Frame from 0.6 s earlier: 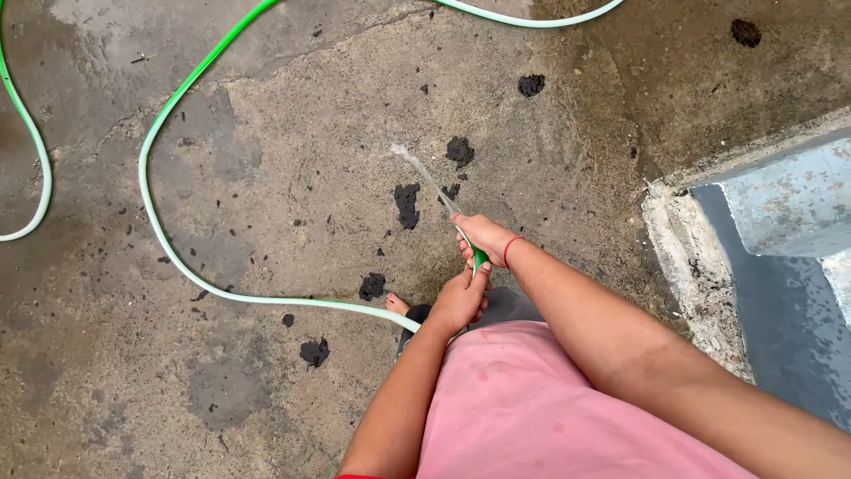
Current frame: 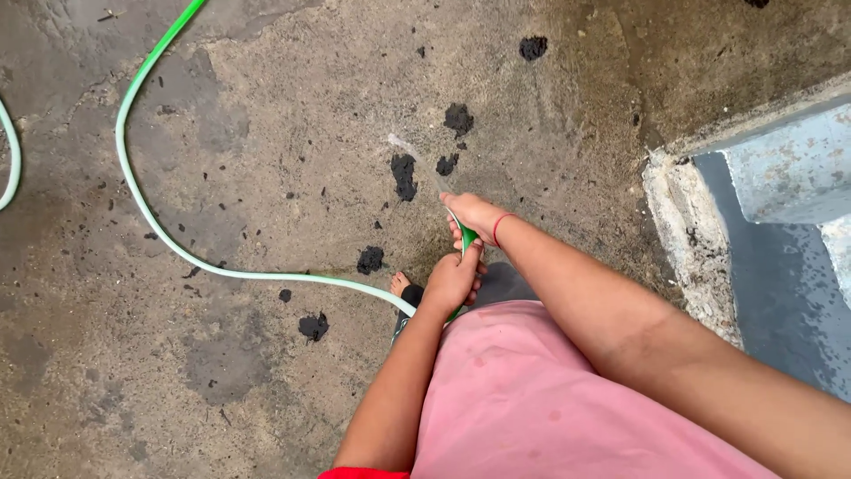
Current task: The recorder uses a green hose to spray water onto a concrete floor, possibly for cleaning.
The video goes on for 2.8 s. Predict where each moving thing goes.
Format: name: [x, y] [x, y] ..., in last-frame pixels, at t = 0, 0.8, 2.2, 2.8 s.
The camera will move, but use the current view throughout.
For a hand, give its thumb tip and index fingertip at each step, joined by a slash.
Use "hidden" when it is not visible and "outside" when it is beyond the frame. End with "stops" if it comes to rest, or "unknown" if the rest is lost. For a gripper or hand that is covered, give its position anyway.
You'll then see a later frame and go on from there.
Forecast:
green garden hose: [468, 238] [392, 276] [430, 234] [469, 200]
left hand: [479, 243]/[482, 277] [398, 279]/[408, 311] [433, 233]/[441, 257] [477, 195]/[493, 224]
right hand: [441, 195]/[451, 219] [368, 231]/[380, 259] [410, 179]/[416, 201] [423, 169]/[446, 189]

